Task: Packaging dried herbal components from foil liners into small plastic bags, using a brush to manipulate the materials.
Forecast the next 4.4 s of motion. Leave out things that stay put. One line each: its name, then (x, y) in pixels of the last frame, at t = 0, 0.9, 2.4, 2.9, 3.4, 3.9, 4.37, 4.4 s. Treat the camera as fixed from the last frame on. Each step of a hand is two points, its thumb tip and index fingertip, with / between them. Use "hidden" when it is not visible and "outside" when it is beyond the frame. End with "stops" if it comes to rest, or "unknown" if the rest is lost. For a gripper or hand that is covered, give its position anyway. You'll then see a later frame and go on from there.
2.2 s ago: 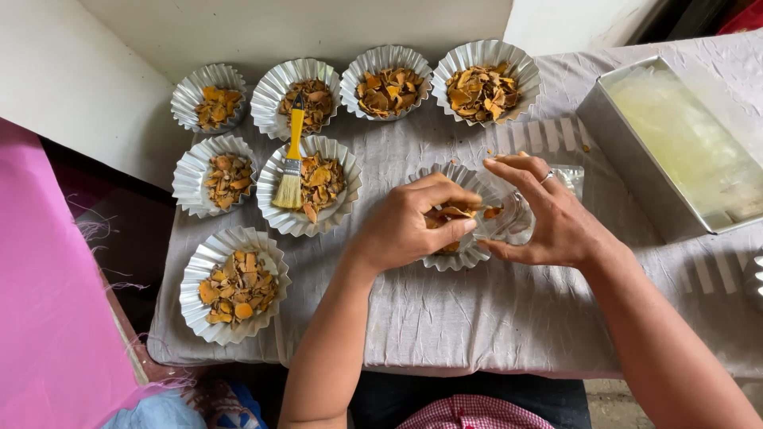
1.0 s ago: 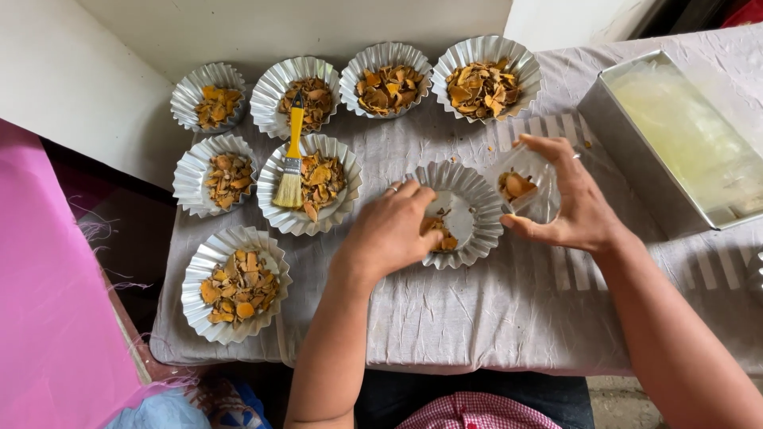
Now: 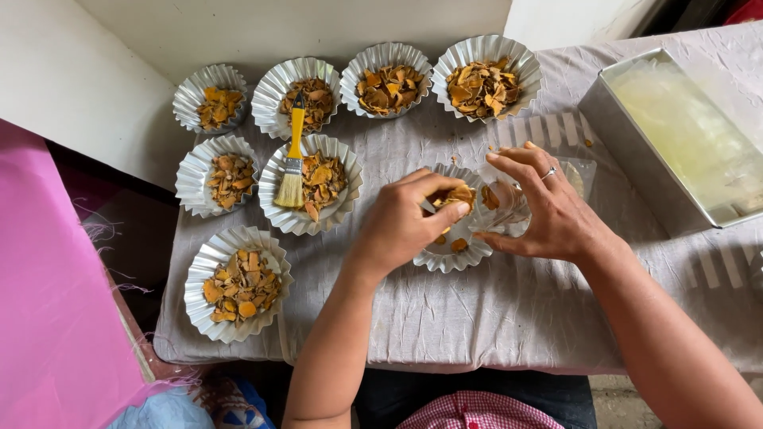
small clear zip bag: (519, 197) (507, 196) (537, 190) (532, 183) (534, 183) (524, 189) (520, 190) (515, 190)
bunch of dried orange herb slices: (494, 197) (497, 196) (544, 194) (538, 186) (536, 187) (532, 191) stops
left hand: (463, 206)/(462, 189) (487, 202)/(494, 178) (522, 245)/(524, 208) (435, 244)/(434, 213) (442, 227)/(457, 213) (441, 235)/(454, 233) (455, 206)/(451, 202) (458, 203)/(453, 197)
right hand: (481, 237)/(490, 156) (486, 240)/(500, 148) (501, 237)/(540, 154) (513, 221)/(548, 136) (513, 221)/(545, 137) (507, 227)/(527, 144) (499, 233)/(519, 147) (497, 235)/(515, 148)

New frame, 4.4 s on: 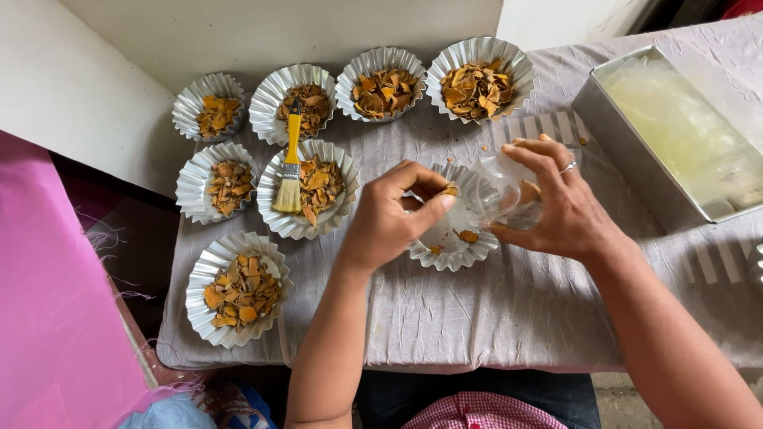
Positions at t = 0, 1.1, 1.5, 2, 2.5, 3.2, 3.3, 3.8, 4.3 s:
bunch of dried orange herb slices: (528, 192) (519, 190) (520, 185) (519, 185) (515, 185) (516, 187) (515, 186) (507, 198) (504, 192)
left hand: (452, 204)/(448, 199) (439, 179)/(442, 176) (454, 192)/(458, 182) (422, 237)/(433, 237) (425, 231)/(435, 235) (433, 240)/(442, 236) (420, 242)/(431, 248) (466, 199)/(462, 195) (422, 237)/(437, 239)
right hand: (494, 236)/(509, 149) (493, 228)/(514, 144) (497, 229)/(526, 138) (498, 231)/(523, 138) (496, 230)/(519, 138) (496, 230)/(518, 141) (496, 230)/(518, 141) (489, 238)/(503, 153) (493, 235)/(511, 146)

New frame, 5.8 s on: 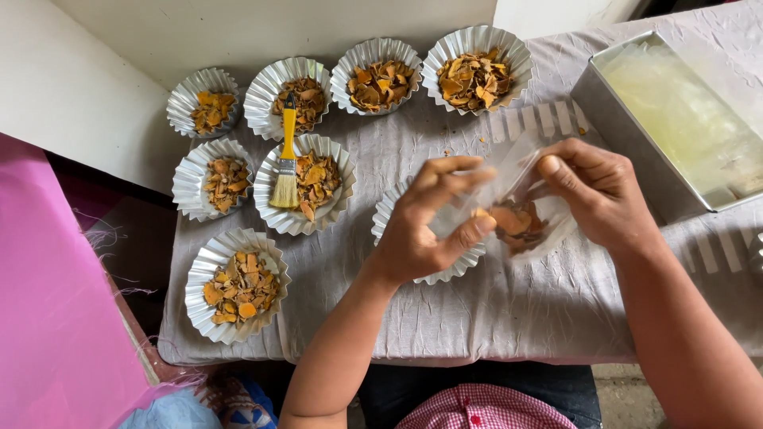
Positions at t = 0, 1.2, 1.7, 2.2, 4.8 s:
small clear zip bag: (519, 209) (505, 228) (484, 234) (490, 230) hidden
bunch of dried orange herb slices: (515, 224) (501, 243) (481, 249) (485, 247) hidden
left hand: (484, 226)/(486, 177) (481, 196)/(487, 188) (484, 194)/(482, 194) (481, 184)/(483, 195) (423, 280)/(427, 283)
right hand: (545, 165)/(530, 173) (521, 180)/(504, 191) (490, 191)/(491, 205) (493, 187)/(491, 201) unknown

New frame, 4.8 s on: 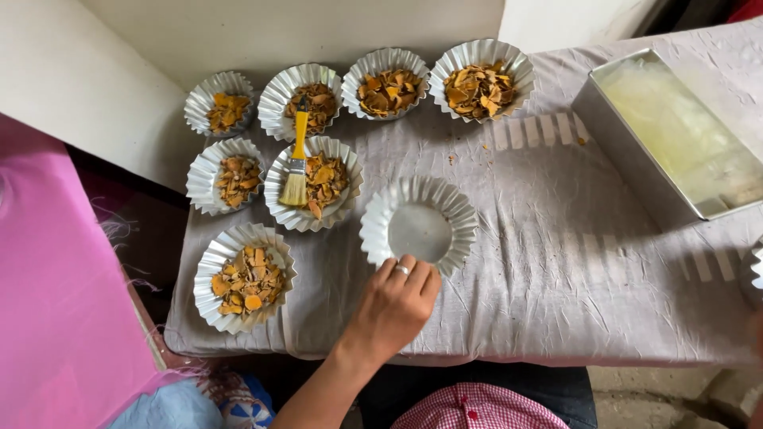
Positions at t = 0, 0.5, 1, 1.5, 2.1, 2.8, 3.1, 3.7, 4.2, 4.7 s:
fluted foil liner with herb slices: (244, 278) (244, 278) (244, 278) (244, 278) (247, 281) (335, 285) (436, 200) (440, 180) (427, 175) (427, 175)
pack of clear plastic bags: (684, 126) (684, 126) (684, 126) (684, 126) (684, 126) (684, 126) (684, 126) (690, 130) (686, 125) (540, 209)

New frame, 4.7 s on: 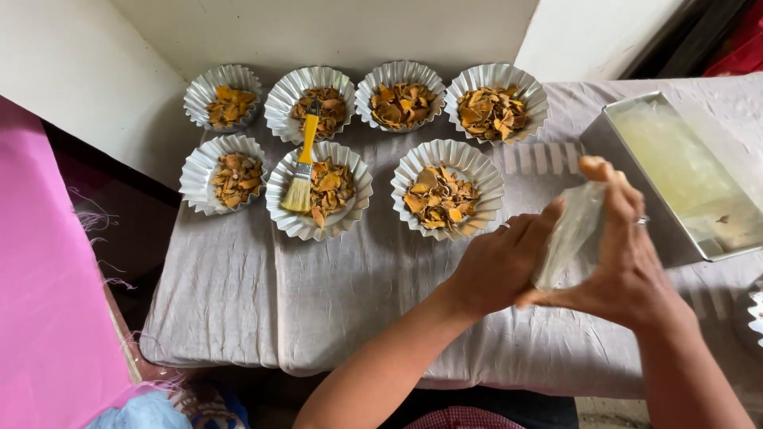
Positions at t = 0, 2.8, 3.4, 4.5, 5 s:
fluted foil liner: (756, 312) hidden hidden outside (587, 275)
pack of clear plastic bags: (575, 236) (683, 165) stops
left hand: (552, 250)/(557, 204) (465, 185)/(470, 168) (320, 169)/(302, 164) (748, 362)/(744, 368) (565, 300)/(567, 309)
right hand: (528, 307)/(607, 173) (670, 144)/(694, 88) (479, 239)/(475, 215) unknown

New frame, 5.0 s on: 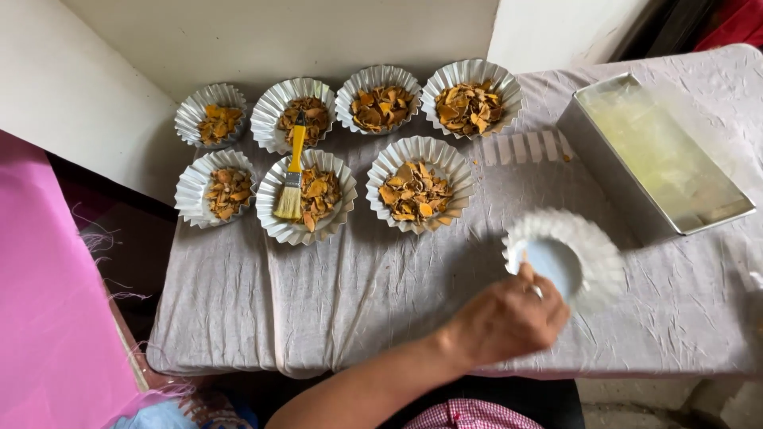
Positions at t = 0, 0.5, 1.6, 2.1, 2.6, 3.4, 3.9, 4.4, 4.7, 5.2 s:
fluted foil liner: (563, 262) (497, 175) stops
yellow-handled brush: (294, 167) (294, 167) (292, 160) (249, 134) (361, 153) (325, 157) (318, 162) (345, 161) (340, 161) (331, 161)
dried orange herb slice: hidden hidden hidden hidden hidden hidden (400, 167) (485, 145) hidden hidden
left hand: (543, 288)/(545, 297) (461, 236)/(467, 218) (297, 176)/(284, 176) (265, 150)/(259, 151) (395, 151)/(384, 144) (357, 150)/(344, 144) (352, 153)/(338, 146) (371, 161)/(361, 157) (366, 156)/(356, 151) (361, 154)/(352, 151)

